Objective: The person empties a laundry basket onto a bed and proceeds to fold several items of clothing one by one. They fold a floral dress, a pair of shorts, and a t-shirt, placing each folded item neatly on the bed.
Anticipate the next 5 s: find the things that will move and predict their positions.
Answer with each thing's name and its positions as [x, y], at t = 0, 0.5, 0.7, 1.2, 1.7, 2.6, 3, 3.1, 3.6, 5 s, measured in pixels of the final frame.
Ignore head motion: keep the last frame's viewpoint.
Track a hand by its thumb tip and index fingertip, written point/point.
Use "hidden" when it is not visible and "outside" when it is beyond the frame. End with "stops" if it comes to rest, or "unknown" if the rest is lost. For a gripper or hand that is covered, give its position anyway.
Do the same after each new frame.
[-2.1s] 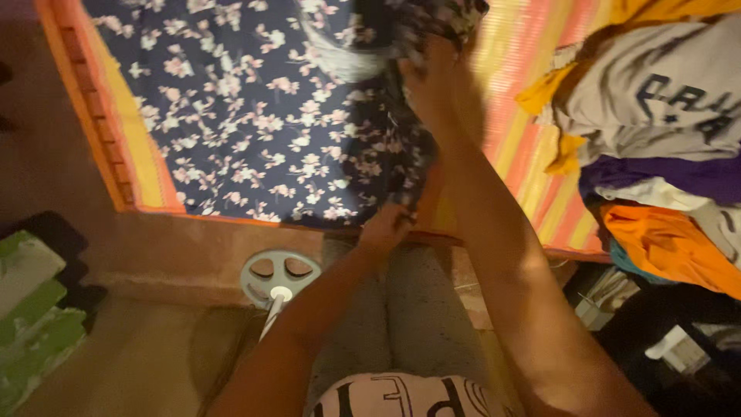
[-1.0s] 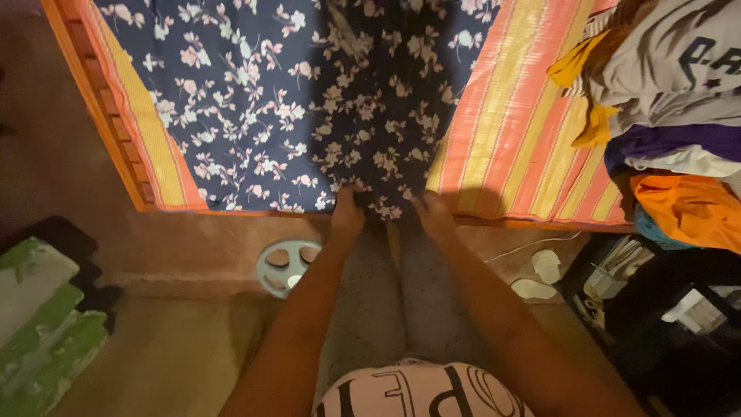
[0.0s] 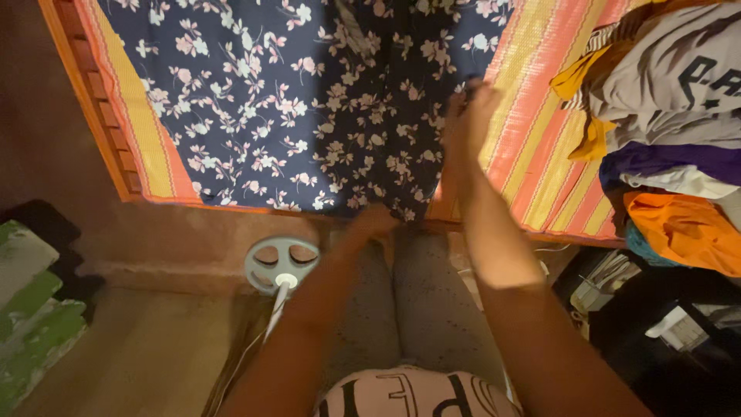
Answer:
navy floral dress: [313, 93] [315, 79] [315, 76] [323, 81] [330, 93] [313, 93] [302, 72] [307, 65] [355, 82] [391, 79]
left hand: [395, 218]/[387, 212] [384, 38]/[373, 37] [350, 35]/[348, 30] [379, 167]/[369, 158] [377, 189]/[371, 178] [240, 193]/[223, 180] [227, 192]/[216, 172] [230, 194]/[221, 172] [314, 206]/[324, 188] [358, 216]/[363, 191]
right hand: [462, 92]/[470, 87] [375, 150]/[382, 140] [373, 154]/[375, 141] [394, 168]/[388, 151] [398, 191]/[395, 175] [284, 160]/[277, 138] [177, 86]/[150, 43] [179, 78]/[156, 34] [298, 45]/[279, 17] [392, 196]/[388, 173]

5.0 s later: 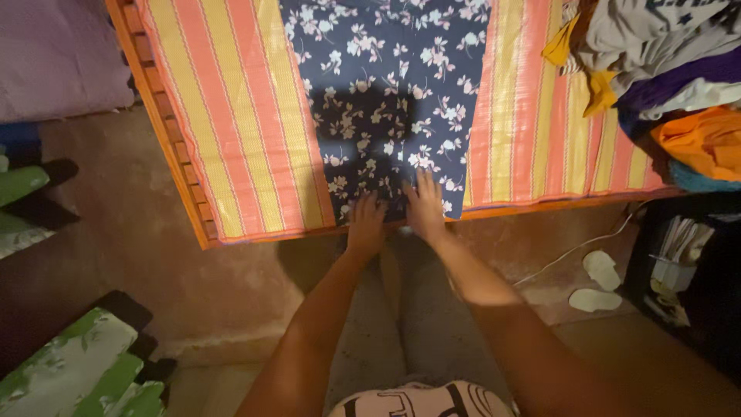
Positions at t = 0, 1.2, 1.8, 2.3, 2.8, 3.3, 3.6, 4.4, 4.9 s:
navy floral dress: [388, 93] [393, 113] [378, 97] [388, 88] [381, 98] [395, 111] [394, 123] [401, 132] [404, 137]
left hand: [383, 223]/[383, 198] [369, 223]/[364, 200] [382, 211]/[376, 194] [383, 209]/[379, 195] [380, 205]/[382, 197] [349, 218]/[353, 196] [348, 219]/[349, 203] [353, 202]/[350, 176] [331, 147]/[328, 133]
right hand: [411, 199]/[403, 177] [432, 215]/[429, 195] [378, 72]/[378, 39] [434, 78]/[451, 37] [432, 100]/[428, 70] [455, 199]/[433, 189] [462, 200]/[451, 193] [452, 196]/[453, 179] [474, 141]/[476, 128]

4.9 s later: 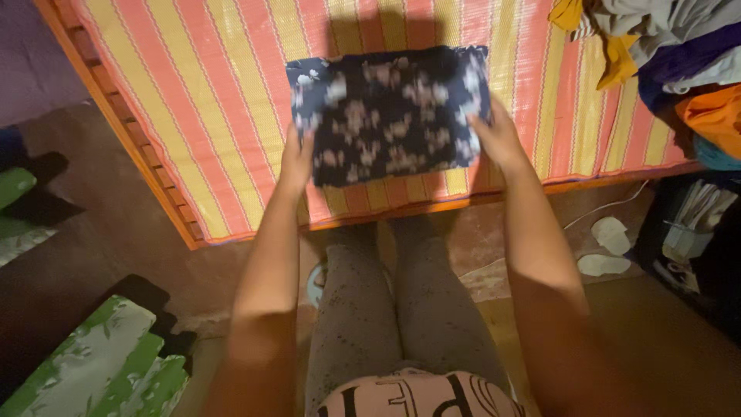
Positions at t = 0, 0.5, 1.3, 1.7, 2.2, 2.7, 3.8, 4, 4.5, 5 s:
navy floral dress: [390, 116] [389, 106] [390, 111] [387, 101] [388, 94] [388, 110] [383, 103] [381, 114] [350, 120] [336, 117]
left hand: [310, 132]/[306, 116] [311, 104]/[302, 88] [289, 108]/[301, 105] [277, 88]/[283, 85] [304, 148]/[310, 149] [300, 122]/[281, 113] [361, 139]/[338, 101] [332, 128]/[329, 113] [329, 149]/[313, 136] [305, 157]/[301, 148]
right hand: [469, 116]/[472, 99] [482, 103]/[486, 97] [505, 92]/[478, 97] [493, 59]/[484, 57] [486, 127]/[477, 133] [471, 92]/[494, 80] [448, 137]/[474, 116] [412, 159]/[420, 132] [371, 170]/[364, 143] [344, 172]/[350, 129]

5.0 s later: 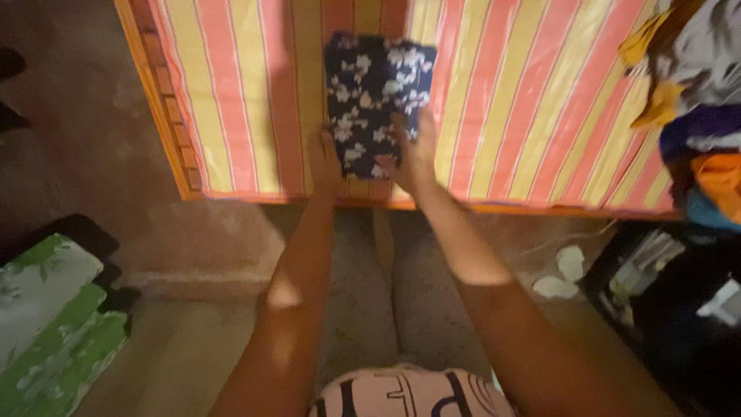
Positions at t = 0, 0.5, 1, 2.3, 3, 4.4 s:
navy floral dress: [377, 104] [336, 90] outside outside stops
left hand: [333, 136]/[329, 126] [293, 113]/[287, 95] outside [318, 31]/[314, 5] [477, 142]/[481, 127] outside
right hand: [378, 162]/[399, 119] [339, 111]/[354, 92] outside [313, 31]/outside [515, 138]/[527, 119] outside

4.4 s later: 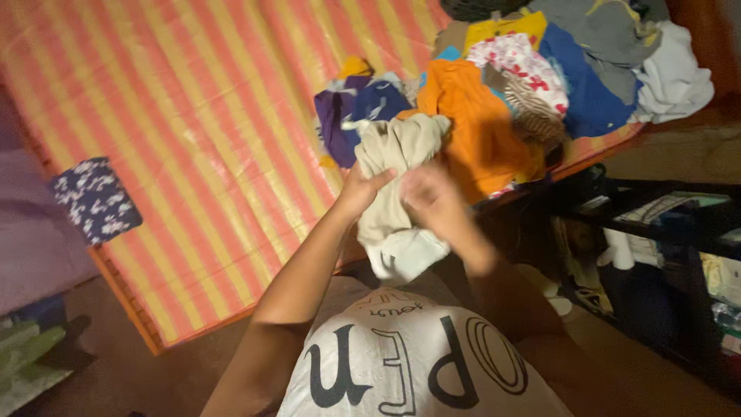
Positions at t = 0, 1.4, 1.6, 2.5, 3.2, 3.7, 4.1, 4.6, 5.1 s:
beige drawstring shorts: [396, 195] [258, 262] [236, 263] [236, 251] [251, 231] [220, 231] [221, 226] [235, 255] [224, 201]
left hand: [394, 171]/[391, 152] [233, 254]/[229, 229] [217, 263]/[206, 254] [187, 246]/[182, 246] [197, 247]/[188, 237] [169, 274]/[162, 267] [167, 288]/[169, 278] [155, 249]/[155, 237] [223, 253]/[207, 228]
right hand: [399, 199]/[403, 185] [240, 257]/[232, 233] [244, 256]/[224, 225] [269, 246]/[274, 228] [287, 196]/[299, 189] [283, 207]/[291, 193] [294, 222]/[293, 208] [273, 187]/[264, 167] [292, 190]/[296, 170]

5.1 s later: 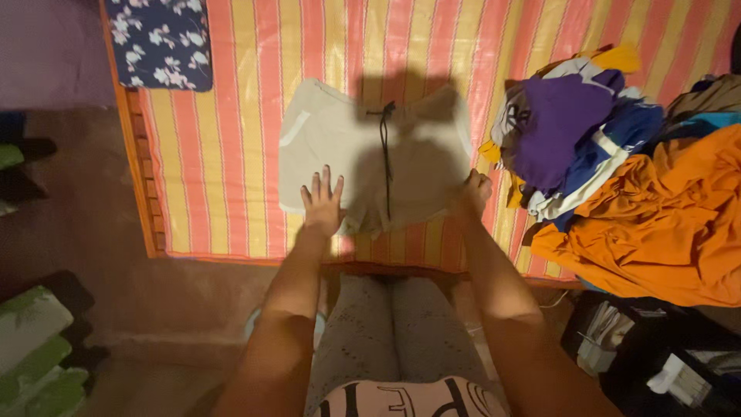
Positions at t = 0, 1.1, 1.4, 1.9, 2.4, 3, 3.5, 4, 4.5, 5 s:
beige drawstring shorts: [376, 156] [334, 162] [325, 164] [389, 209] [380, 158] [369, 155] [378, 144] [390, 171] [344, 183] [372, 193]
left hand: [348, 213]/[344, 177] [345, 228]/[335, 215] [342, 208]/[314, 185] [343, 217]/[363, 198] [364, 238]/[375, 229] [333, 188]/[320, 187] [352, 174]/[348, 177] [324, 180]/[329, 175] [306, 245]/[292, 238] [353, 246]/[330, 248]
right hand: [455, 185]/[474, 167] [358, 155]/[385, 133] [371, 135]/[379, 130] [417, 209]/[407, 197] [437, 203]/[437, 193] [392, 221]/[393, 213] [403, 209]/[407, 203] [447, 175]/[443, 169] [421, 170]/[417, 141] [439, 191]/[443, 170]

